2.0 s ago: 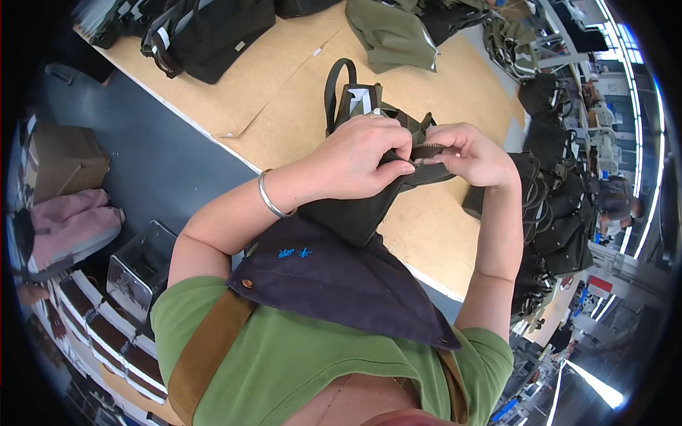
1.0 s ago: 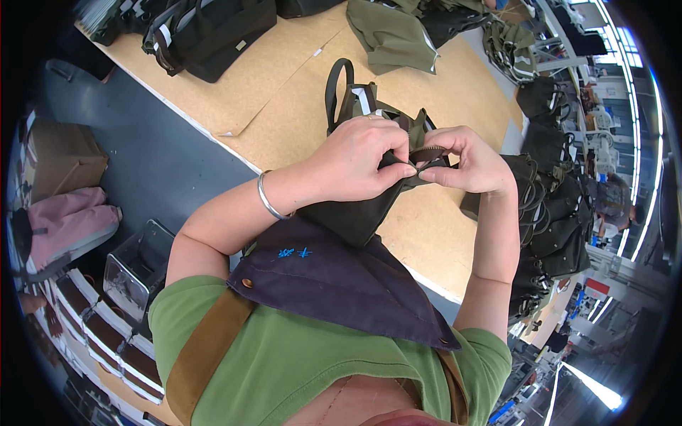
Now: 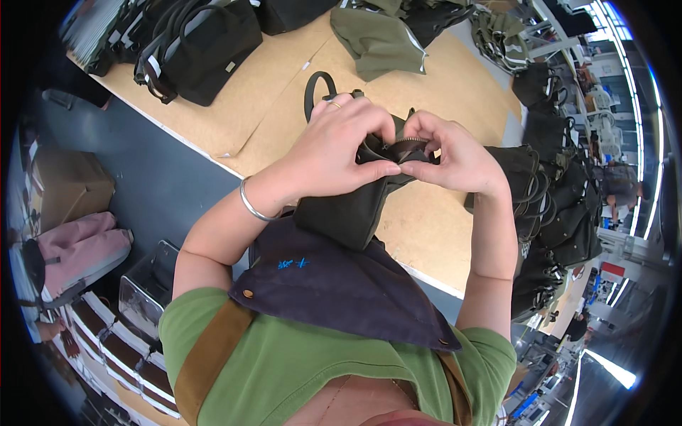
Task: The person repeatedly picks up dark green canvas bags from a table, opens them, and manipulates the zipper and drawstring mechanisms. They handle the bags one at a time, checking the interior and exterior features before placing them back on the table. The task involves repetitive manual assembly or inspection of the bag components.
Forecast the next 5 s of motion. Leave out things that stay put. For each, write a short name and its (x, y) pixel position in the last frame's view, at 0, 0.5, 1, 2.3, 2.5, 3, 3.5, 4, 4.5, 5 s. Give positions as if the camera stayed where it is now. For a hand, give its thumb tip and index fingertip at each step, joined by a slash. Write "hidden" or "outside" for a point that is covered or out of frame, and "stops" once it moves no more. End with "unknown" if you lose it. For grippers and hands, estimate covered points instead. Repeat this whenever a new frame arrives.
dark green canvas bag with olive lining: (352, 192) (352, 183) (353, 185) (368, 189) (368, 190) (369, 191) (371, 190) (363, 182) (371, 132) (372, 134)
left hand: (386, 159)/(387, 135) (397, 138)/(394, 134) (395, 141)/(396, 137) (408, 177)/(403, 169) (405, 173)/(398, 166) (408, 177)/(399, 171) (413, 174)/(402, 166) (327, 112)/(339, 112) (370, 187)/(368, 167) (369, 171)/(373, 164)
right hand: (404, 169)/(405, 142) (412, 161)/(419, 151) (408, 154)/(415, 150) (426, 161)/(449, 150) (421, 159)/(445, 149) (422, 157)/(447, 156) (420, 160)/(438, 146) (407, 174)/(413, 150) (434, 173)/(431, 173) (378, 180)/(381, 172)

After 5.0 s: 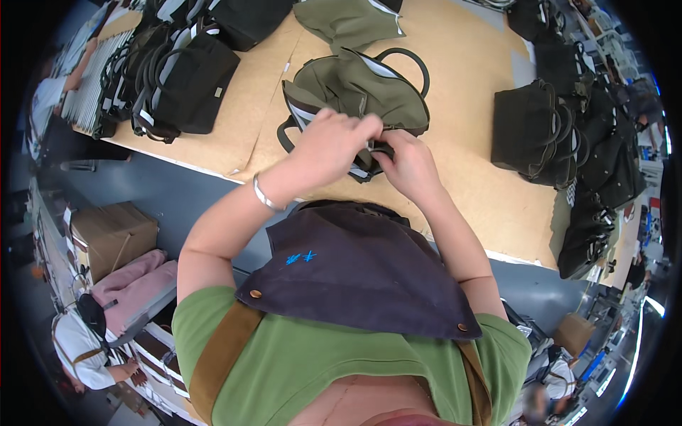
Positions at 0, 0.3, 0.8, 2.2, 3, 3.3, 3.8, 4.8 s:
dark green canvas bag with olive lining: (357, 112) (354, 110) (379, 160) (383, 162) (382, 157) (376, 155) stops
left hand: (364, 150)/(365, 142) (350, 170)/(351, 166) (357, 156)/(353, 139) (362, 159)/(358, 138) (358, 155)/(351, 136) (353, 144)/(349, 131) (359, 130)/(350, 127) (352, 129)/(353, 123)
right hand: (379, 156)/(380, 147) (371, 151)/(372, 149) (393, 148)/(390, 142) (399, 163)/(390, 160) (400, 129)/(397, 106) (389, 136)/(381, 127) (386, 131)/(381, 125) (373, 158)/(381, 141)

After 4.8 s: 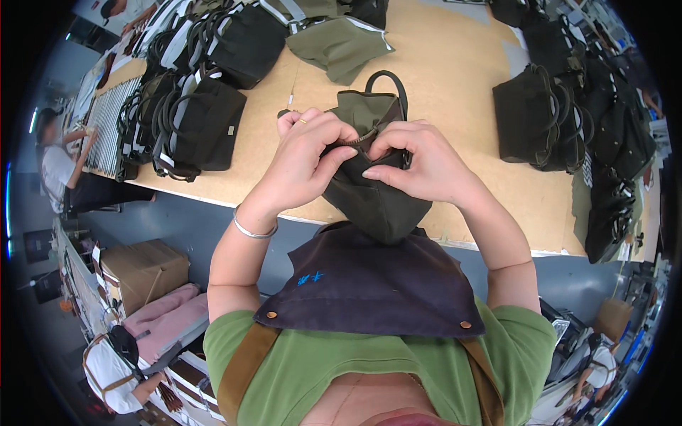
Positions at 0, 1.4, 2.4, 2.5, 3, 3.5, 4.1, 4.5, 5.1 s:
left hand: (348, 151)/(348, 145) (342, 164)/(337, 149) (367, 165)/(368, 169) (370, 171)/(369, 169) (371, 181)/(368, 173) (369, 181)/(366, 173) (358, 177)/(372, 153) (366, 170)/(370, 164) (373, 170)/(370, 163)
right hand: (372, 174)/(378, 157) (398, 196)/(400, 165) (396, 165)/(395, 163) (397, 162)/(396, 160) (401, 174)/(396, 171) (400, 174)/(396, 170) (396, 174)/(394, 171) (392, 169)/(389, 167) (395, 168)/(390, 163)

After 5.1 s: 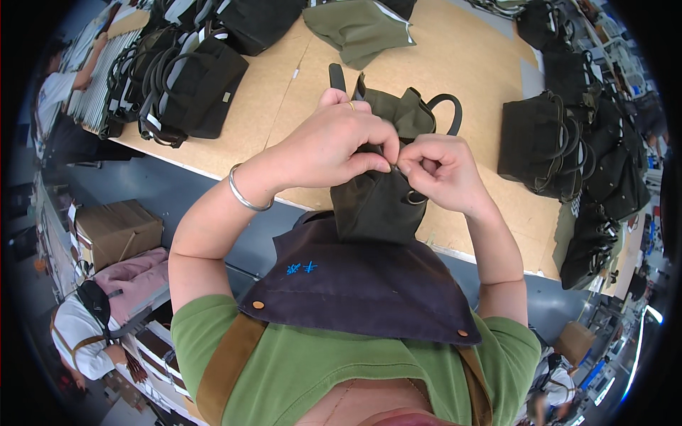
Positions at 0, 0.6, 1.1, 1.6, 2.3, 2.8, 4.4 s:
dark green canvas bag with olive lining: (380, 175) (373, 172) (372, 170) (375, 175) (373, 174) (379, 172) (525, 221)
left hand: (383, 170)/(381, 163) (352, 155)/(354, 149) (371, 165)/(380, 152) (377, 168)/(379, 164) (370, 167)/(375, 163) (376, 179)/(380, 177) (412, 215)/(416, 205)
right hand: (404, 171)/(401, 165) (427, 171)/(414, 158) (418, 165)/(407, 159) (407, 162)/(400, 161) (403, 168)/(397, 167) (398, 182)/(401, 177) (547, 226)/(557, 222)

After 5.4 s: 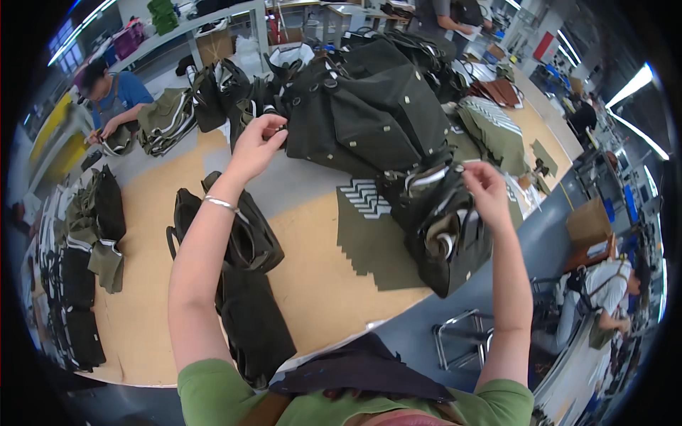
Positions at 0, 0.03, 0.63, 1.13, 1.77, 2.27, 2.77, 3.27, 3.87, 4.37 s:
stack of dark green canvas bags: (362, 115) (362, 115) (363, 152) (355, 193) (371, 221) (382, 169) (100, 290) (116, 329) (112, 331) (106, 339)
bundle of dark green bags with white trim: (439, 218) (439, 218) (439, 218) (439, 218) (439, 218) (439, 218) (439, 218) (439, 218) (439, 218) (436, 203)
left hand: (281, 138)/(281, 127) (290, 128)/(289, 118) (352, 123)/(323, 111) (317, 168)/(320, 153) (326, 175)/(343, 149) (242, 55)/(258, 1) unknown
right hand: (462, 177)/(460, 171) (469, 157)/(467, 150) (382, 147)/(369, 132) (372, 158)/(364, 145) (481, 228)/(471, 182) (474, 227)/(476, 203) (454, 211)/(449, 195) (359, 284)/(352, 275) (417, 297)/(422, 283) (459, 208)/(454, 213)

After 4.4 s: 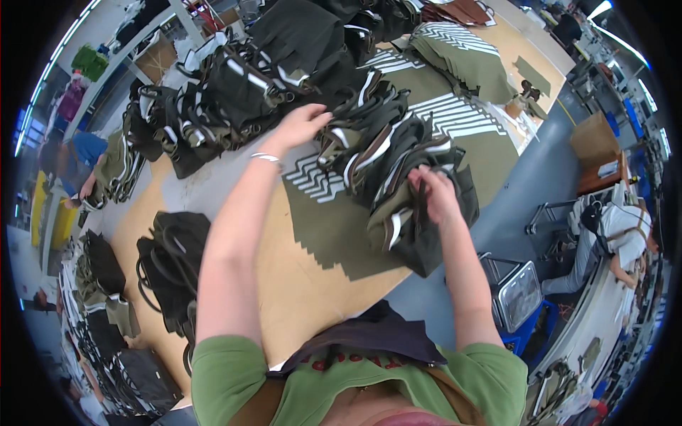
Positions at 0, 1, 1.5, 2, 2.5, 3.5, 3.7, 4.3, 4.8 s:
bundle of dark green bags with white trim: (394, 165) (389, 170) (386, 123) outside (109, 405) (117, 319) stops
dark green canvas bag with white interior: hidden hidden hidden hidden hidden (140, 301) (137, 286) (171, 353) (173, 368)
left hand: (327, 118)/(320, 111) (397, 134)/(388, 124) (448, 185)/(440, 118) unknown
right hand: (425, 166)/(420, 172) (403, 161)/(402, 173) (440, 217)/(445, 173) unknown

